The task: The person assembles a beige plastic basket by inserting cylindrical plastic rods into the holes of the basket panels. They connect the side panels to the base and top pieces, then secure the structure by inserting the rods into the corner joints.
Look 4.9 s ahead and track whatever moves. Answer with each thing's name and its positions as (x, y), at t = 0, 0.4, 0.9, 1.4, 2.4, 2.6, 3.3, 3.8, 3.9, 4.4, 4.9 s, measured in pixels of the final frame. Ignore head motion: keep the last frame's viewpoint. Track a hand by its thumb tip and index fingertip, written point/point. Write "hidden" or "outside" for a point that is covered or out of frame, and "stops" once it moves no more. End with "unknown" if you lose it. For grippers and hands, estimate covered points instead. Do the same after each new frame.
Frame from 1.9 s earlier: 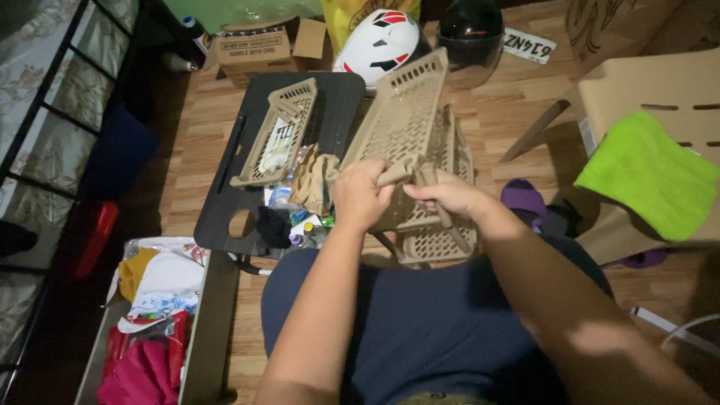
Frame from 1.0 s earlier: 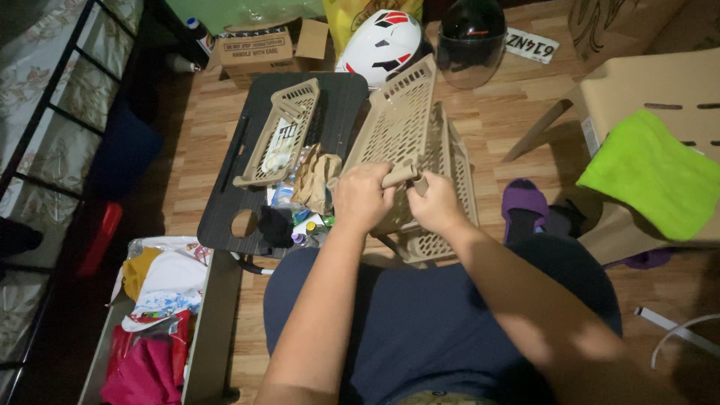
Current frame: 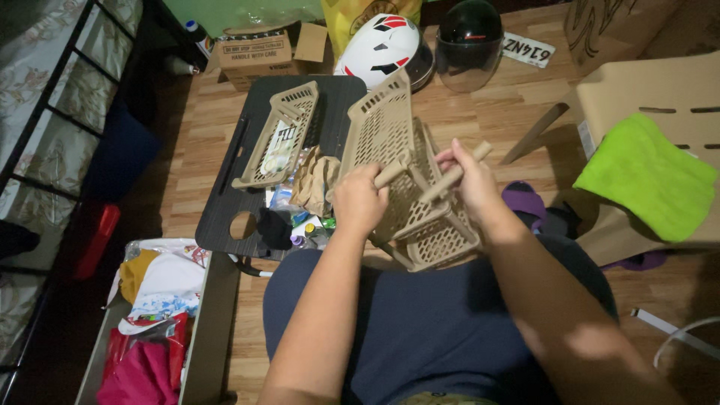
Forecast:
beige perforated basket tray: (380, 135) (390, 135) (397, 136) (403, 129) (405, 139) (385, 142) (386, 149) (393, 132) (404, 121) (395, 115) (403, 85)
bunch of beige plastic rods: (388, 174) (388, 175) (413, 198) (310, 152) (372, 173) (365, 169) (357, 168) (306, 205) (331, 213) hidden hidden
beige plastic rod: (454, 173) (431, 188) (424, 187) hidden hidden hidden hidden hidden hidden hidden hidden
beige plastic rod: hidden hidden (372, 226) (382, 228) (427, 184) (423, 179) (410, 171) (424, 151) (426, 149) (421, 172) (426, 159)
left hand: (383, 185)/(383, 170) (402, 178)/(399, 162) (427, 209)/(422, 200) (339, 148)/(335, 150) (374, 185)/(369, 172) (368, 185)/(360, 175) (371, 178)/(355, 178) (323, 199)/(310, 200) (347, 213)/(335, 208) (378, 280)/(366, 278) (368, 293)/(358, 291)
right hand: (459, 142)/(439, 160) (425, 161)/(406, 187) (422, 167)/(400, 185) (418, 170)/(406, 186) (418, 193)/(425, 202) (437, 155)/(421, 184) (412, 177)/(408, 182) (423, 161)/(417, 158) (425, 159)/(421, 152) (420, 170)/(419, 162) (423, 159)/(423, 148)

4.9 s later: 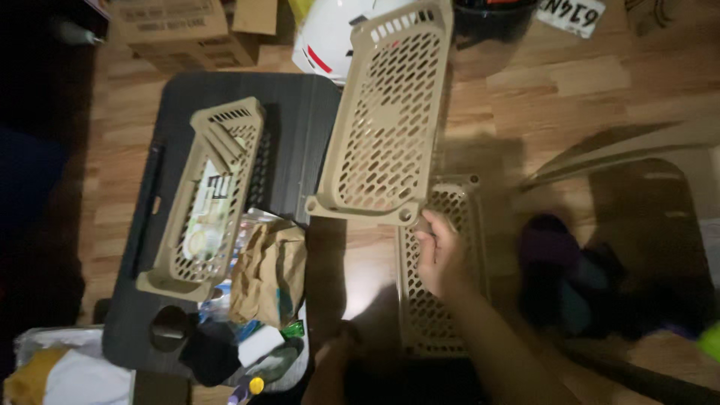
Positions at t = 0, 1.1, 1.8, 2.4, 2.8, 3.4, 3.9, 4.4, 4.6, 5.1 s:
beige perforated basket tray: (386, 115) (389, 142) (418, 202) (381, 286) (397, 279) (379, 279) (429, 308) (416, 297) (412, 299) (407, 305)
bunch of beige plastic rods: hidden (378, 281) (266, 262) (368, 343) (359, 332) (360, 328) (350, 332) (355, 328) (357, 327) (361, 333)
beige plastic rod: (425, 225) (433, 226) (476, 280) (439, 344) (429, 316) (427, 343) (449, 372) (429, 339) (430, 345) (433, 354)
left hand: (358, 359)/(345, 352) (384, 299)/(370, 281) (305, 262)/(288, 251) (414, 366)/(401, 322) (401, 352)/(385, 329) (399, 352)/(387, 323) (392, 354)/(375, 336) (402, 362)/(385, 339) (404, 363)/(392, 334) (412, 368)/(406, 341)
right hand: (422, 230)/(421, 211) (433, 237)/(429, 229) (472, 282)/(471, 259) (447, 349)/(440, 328) (424, 315)/(419, 322) (433, 348)/(432, 341) (423, 332)/(419, 370) (422, 345)/(429, 339) (426, 352)/(435, 341) (429, 362)/(446, 344)

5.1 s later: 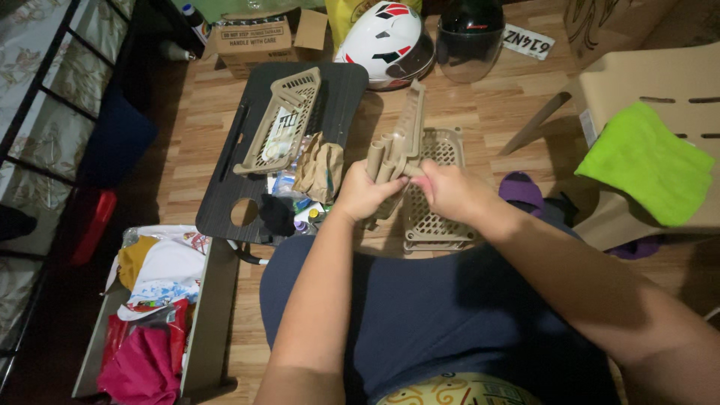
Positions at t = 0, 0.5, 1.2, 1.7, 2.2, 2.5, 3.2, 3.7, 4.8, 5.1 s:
beige perforated basket tray: (405, 141) (401, 167) (409, 161) (408, 169) (401, 177) (408, 155) (408, 170) (396, 172) (402, 157) (397, 166)
bunch of beige plastic rods: (377, 159) (374, 159) (373, 158) (372, 156) (371, 154) (369, 153) (374, 155) (373, 153) (366, 149) (346, 145)
beige plastic rod: (419, 173) (420, 172) (436, 195) (419, 182) (416, 178) (414, 173) (417, 177) (414, 174) (411, 167) (424, 170)
left hand: (406, 181)/(403, 169) (405, 175)/(395, 171) (401, 165)/(393, 170) (401, 165)/(390, 173) (399, 160)/(390, 171) (397, 159)/(388, 166) (404, 163)/(392, 170) (400, 158)/(391, 170) (391, 150)/(384, 158) (375, 142)/(372, 156)
right hand: (416, 178)/(427, 175) (417, 176)/(427, 179) (412, 172)/(412, 194) (408, 178)/(417, 196) (409, 175)/(421, 185) (405, 172)/(414, 186) (407, 178)/(405, 177) (404, 177)/(416, 180) (405, 167)/(414, 176) (418, 173)/(423, 169)

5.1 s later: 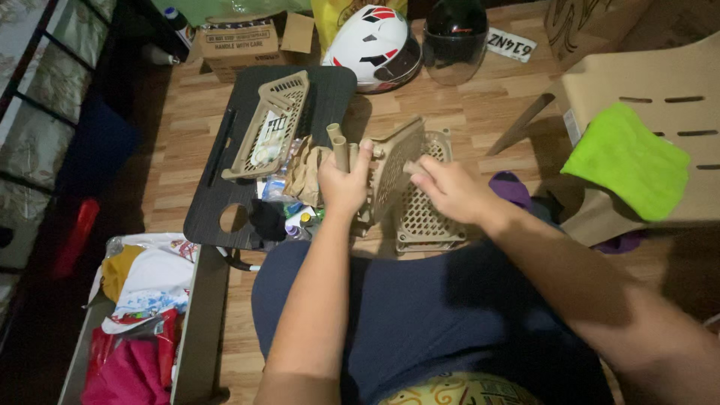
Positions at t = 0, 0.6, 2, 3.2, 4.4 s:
beige perforated basket tray: (391, 169) (407, 141) (417, 153) (407, 140) (360, 98)
bunch of beige plastic rods: (340, 149) (383, 173) (394, 174) (381, 170) (337, 134)
beige plastic rod: (419, 172) (446, 178) (464, 209) (403, 171) (365, 143)
left hand: (369, 146)/(366, 160) (407, 178)/(396, 170) (385, 172)/(372, 151) (365, 165)/(364, 162) (338, 166)/(329, 169)
right hand: (413, 175)/(417, 171) (425, 135)/(420, 142) (444, 207)/(444, 189) (401, 168)/(402, 143) (394, 158)/(398, 145)

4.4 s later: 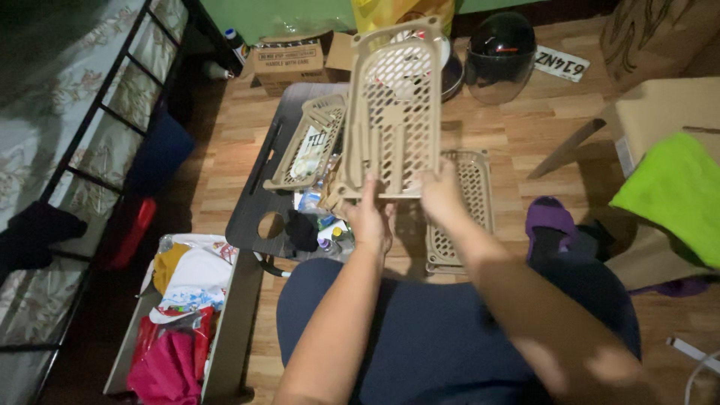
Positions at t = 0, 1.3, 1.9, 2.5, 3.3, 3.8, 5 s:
beige perforated basket tray: (394, 113) (301, 141) stops
beige two-tier basket rack: (459, 211) (459, 211) (459, 211) (459, 211) (459, 211) (459, 211) (433, 183)
bunch of beige plastic rods: (369, 149) (273, 165) (280, 162) (278, 161) stops
beige plastic rod: (397, 158) (282, 170) hidden hidden hidden hidden hidden
left hand: (369, 180)/(360, 182) (255, 180)/(263, 175) (263, 182)/(271, 193) (268, 193)/(261, 207) (252, 173)/(230, 199) (427, 209)/(425, 210) (438, 220)/(440, 200)
right hand: (425, 173)/(430, 160) (450, 201)/(448, 196) (439, 204)/(440, 206) (439, 202)/(439, 203) (455, 202)/(459, 206) (463, 232)/(467, 230) (447, 187)/(446, 189)

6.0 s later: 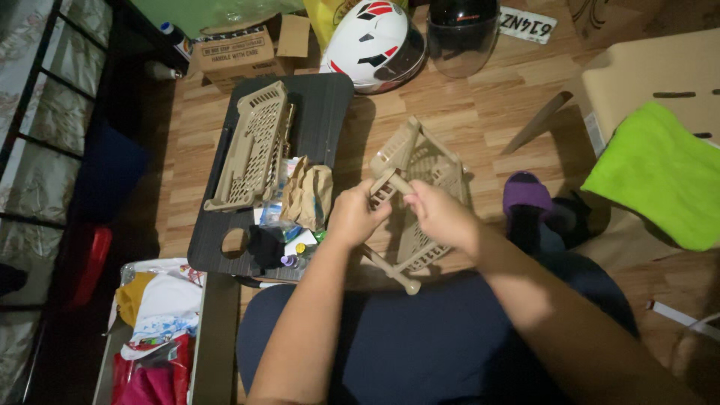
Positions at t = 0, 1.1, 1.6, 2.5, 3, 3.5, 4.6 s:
beige two-tier basket rack: (419, 202) (429, 198) (432, 198) (431, 172) (422, 179) (453, 167) (446, 168)
left hand: (390, 205)/(380, 192) (395, 207)/(396, 165) (393, 206)/(386, 174) (393, 214)/(385, 188) (392, 212)/(390, 201) (419, 241)/(413, 224) (381, 196)/(382, 189)
right hand: (409, 196)/(412, 199) (411, 185)/(412, 210) (405, 194)/(408, 213) (402, 203)/(404, 196) (388, 249)/(401, 242) (433, 161)/(436, 149) (408, 201)/(426, 180)

